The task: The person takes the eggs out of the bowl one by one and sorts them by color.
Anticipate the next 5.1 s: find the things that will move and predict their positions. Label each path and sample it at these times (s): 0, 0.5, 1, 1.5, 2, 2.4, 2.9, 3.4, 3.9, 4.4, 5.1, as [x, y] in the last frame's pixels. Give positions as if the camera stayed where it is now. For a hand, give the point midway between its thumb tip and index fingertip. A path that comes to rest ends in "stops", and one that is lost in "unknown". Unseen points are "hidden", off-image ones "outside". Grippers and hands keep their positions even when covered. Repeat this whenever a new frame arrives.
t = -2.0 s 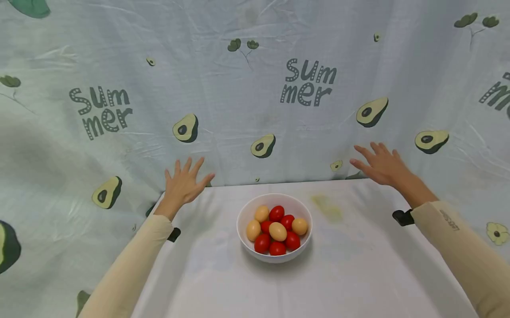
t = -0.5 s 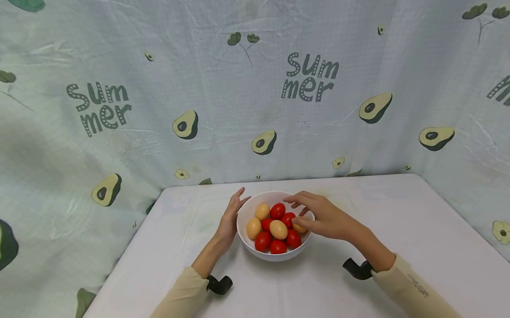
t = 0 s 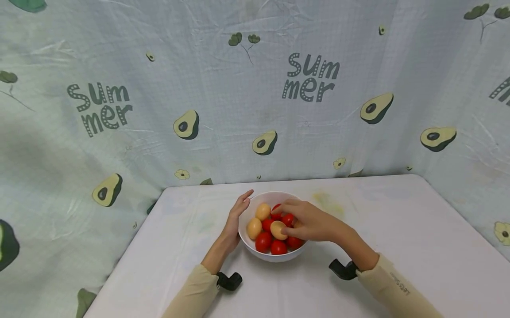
tan egg: [279, 230] [279, 230] [279, 230] [279, 230] [282, 223] [287, 215] [300, 203] [311, 195] [321, 189] [329, 187] [335, 189]
right hand: [273, 225] [270, 230] [271, 235] [271, 236] [274, 228] [280, 219] [292, 207] [303, 198] [314, 191] [321, 189] [328, 191]

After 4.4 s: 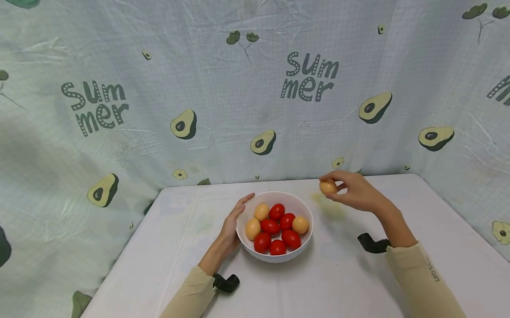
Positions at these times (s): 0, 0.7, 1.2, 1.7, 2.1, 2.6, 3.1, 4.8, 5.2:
tan egg: [328, 187] [334, 189] [335, 193] [336, 197] [336, 200] stops
right hand: [320, 189] [327, 190] [328, 194] [328, 197] stops

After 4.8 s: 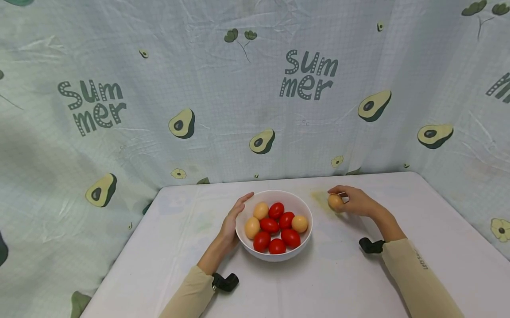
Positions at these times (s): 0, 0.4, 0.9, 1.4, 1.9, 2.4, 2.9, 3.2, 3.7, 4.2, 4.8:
tan egg: [300, 223] [300, 223] [300, 223] [300, 223] [300, 223] [300, 223] [300, 224] [299, 224] [299, 223] [298, 218] [296, 209]
right hand: [328, 201] [329, 197] [324, 189] [308, 192] [291, 210] [288, 220] [292, 225] [292, 225] [293, 225] [293, 221] [291, 211]

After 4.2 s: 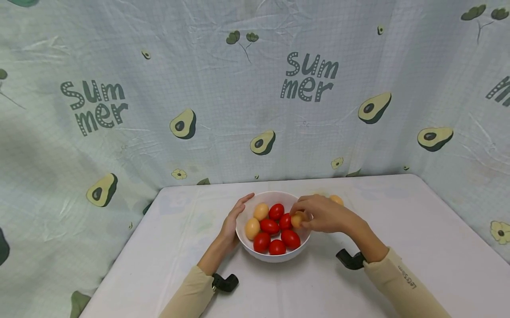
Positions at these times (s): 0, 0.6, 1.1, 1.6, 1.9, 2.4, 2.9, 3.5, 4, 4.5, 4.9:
tan egg: [298, 219] [296, 210] [300, 205] [304, 199] [307, 197] [310, 193] [316, 189] [320, 186] [327, 181] [333, 178] [338, 176]
right hand: [293, 222] [291, 212] [293, 207] [297, 202] [300, 200] [303, 195] [307, 191] [311, 187] [317, 184] [321, 180] [326, 176]

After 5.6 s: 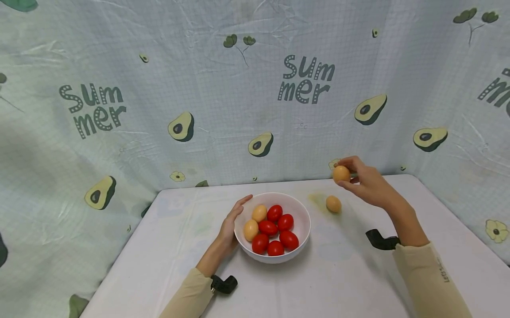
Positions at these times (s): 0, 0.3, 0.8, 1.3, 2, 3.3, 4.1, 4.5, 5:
tan egg: [341, 174] [344, 175] [350, 176] [357, 179] [358, 188] [354, 198] stops
right hand: [335, 174] [338, 175] [344, 176] [349, 178] [351, 184] [348, 197] stops

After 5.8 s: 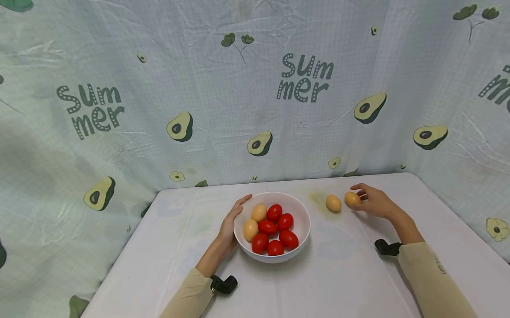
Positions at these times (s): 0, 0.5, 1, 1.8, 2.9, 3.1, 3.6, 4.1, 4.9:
right hand: [347, 198] [346, 189] [339, 181] [313, 184] [261, 205] [258, 203] [254, 206] [253, 211] [254, 217]

